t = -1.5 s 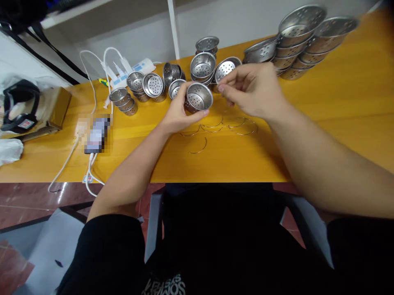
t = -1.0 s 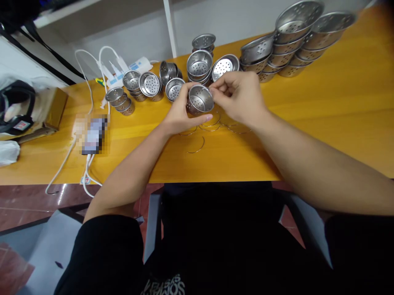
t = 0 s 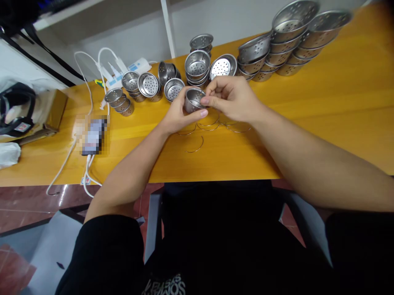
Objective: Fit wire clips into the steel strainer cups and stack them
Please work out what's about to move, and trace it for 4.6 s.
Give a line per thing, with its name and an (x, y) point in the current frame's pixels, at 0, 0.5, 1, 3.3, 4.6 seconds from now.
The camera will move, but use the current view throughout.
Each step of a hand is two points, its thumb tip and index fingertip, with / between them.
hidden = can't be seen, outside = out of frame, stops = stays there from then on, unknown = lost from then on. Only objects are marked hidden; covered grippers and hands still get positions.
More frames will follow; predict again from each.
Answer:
small steel strainer cup: (195, 101) (195, 100) (192, 97) (174, 86) (174, 82)
left hand: (199, 118)/(199, 91) (201, 118)/(198, 93) (197, 114)/(193, 85) (184, 96)/(169, 71) (125, 89)/(108, 90)
right hand: (196, 107)/(207, 100) (194, 107)/(205, 100) (198, 101)/(201, 98) (198, 101)/(199, 102) (198, 104)/(200, 106)

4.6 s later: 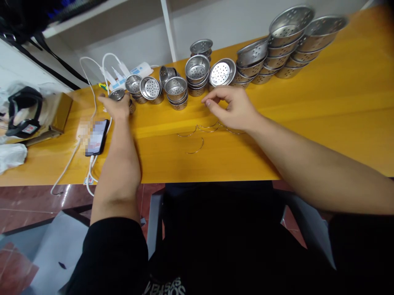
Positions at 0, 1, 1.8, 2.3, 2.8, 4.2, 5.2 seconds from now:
small steel strainer cup: (117, 96) (113, 95) (192, 102) (189, 104) (190, 109) (190, 102) (195, 98)
curved wire clip: hidden hidden (233, 124) (224, 119) (218, 113) (211, 89) (216, 84)
left hand: (128, 92)/(112, 93) (123, 92)/(106, 92) (200, 120)/(189, 88) (198, 119)/(190, 94) (200, 125)/(193, 103) (203, 119)/(192, 93) (205, 113)/(197, 87)
right hand: (198, 106)/(201, 108) (199, 108)/(202, 109) (244, 133)/(251, 123) (235, 124)/(237, 127) (229, 118)/(227, 117) (204, 90)/(205, 91) (208, 85)/(209, 87)

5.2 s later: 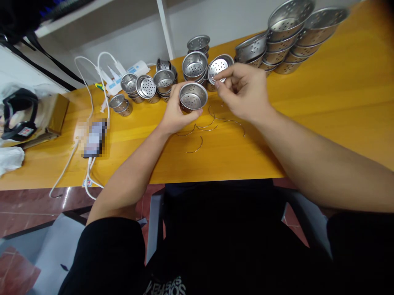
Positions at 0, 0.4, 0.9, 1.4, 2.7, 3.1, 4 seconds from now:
small steel strainer cup: (193, 97) (195, 99) (198, 102) (200, 103) (197, 105) (193, 103) (188, 101)
curved wire clip: (214, 82) (209, 83) (206, 91) (206, 93) (201, 105) hidden hidden
left hand: (204, 111)/(195, 85) (201, 116)/(194, 88) (206, 116)/(197, 90) (210, 120)/(197, 90) (206, 120)/(200, 95) (203, 118)/(195, 92) (198, 114)/(185, 93)
right hand: (205, 83)/(207, 85) (203, 85)/(205, 83) (197, 95)/(205, 96) (197, 95)/(202, 95) (197, 110)/(204, 102) (202, 107)/(202, 105) (215, 109)/(213, 105)

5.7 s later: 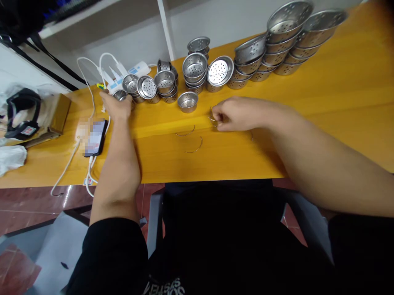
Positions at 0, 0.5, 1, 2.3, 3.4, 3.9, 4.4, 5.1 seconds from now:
curved wire clip: (212, 117) (211, 114) (212, 112) (210, 95) (208, 93) (206, 95) (202, 103) (201, 105)
right hand: (219, 127)/(221, 124) (214, 120)/(214, 116) (212, 113)/(210, 115) (203, 99)/(206, 98) (196, 98)/(204, 97) (194, 96)/(202, 97) (198, 111)/(209, 102) (196, 113)/(207, 105)

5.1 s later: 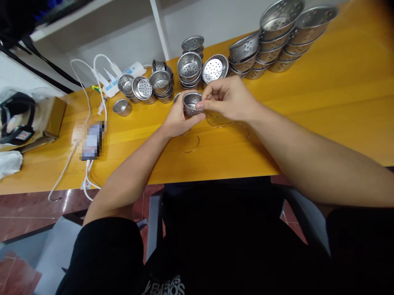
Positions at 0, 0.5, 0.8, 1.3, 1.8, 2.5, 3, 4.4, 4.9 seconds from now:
small steel strainer cup: (193, 103) (186, 100) (187, 100) (170, 84) (176, 90) (182, 97) (180, 96) (182, 89) (182, 89)
small steel strainer cup: (122, 107) (122, 107) (122, 107) (122, 107) (122, 107) (122, 107) (122, 107) hidden (162, 84)
left hand: (200, 119)/(196, 93) (195, 114)/(189, 81) (195, 116)/(190, 81) (182, 100)/(166, 71) unknown
right hand: (191, 113)/(203, 104) (196, 107)/(196, 102) (192, 117)/(191, 108) (194, 108)/(189, 92) (194, 119)/(186, 109) (194, 119)/(189, 112) (192, 122)/(183, 112) (196, 116)/(190, 110) (210, 125)/(218, 117)

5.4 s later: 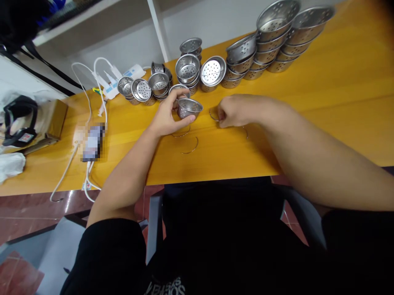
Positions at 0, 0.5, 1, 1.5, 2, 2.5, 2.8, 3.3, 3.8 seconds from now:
small steel strainer cup: (189, 108) (189, 108) (186, 103) (184, 101) (181, 101) (180, 96) (182, 99) (183, 96) (186, 99)
curved wire clip: (211, 115) (213, 116) (207, 102) (205, 92) (206, 87) (208, 90) (210, 90) (206, 87) (203, 85)
left hand: (192, 124)/(189, 94) (190, 124)/(189, 94) (189, 124)/(182, 84) (193, 125)/(183, 90) (194, 117)/(183, 88) (189, 115)/(180, 83) (190, 118)/(183, 88) (188, 116)/(182, 83) (194, 117)/(185, 87)

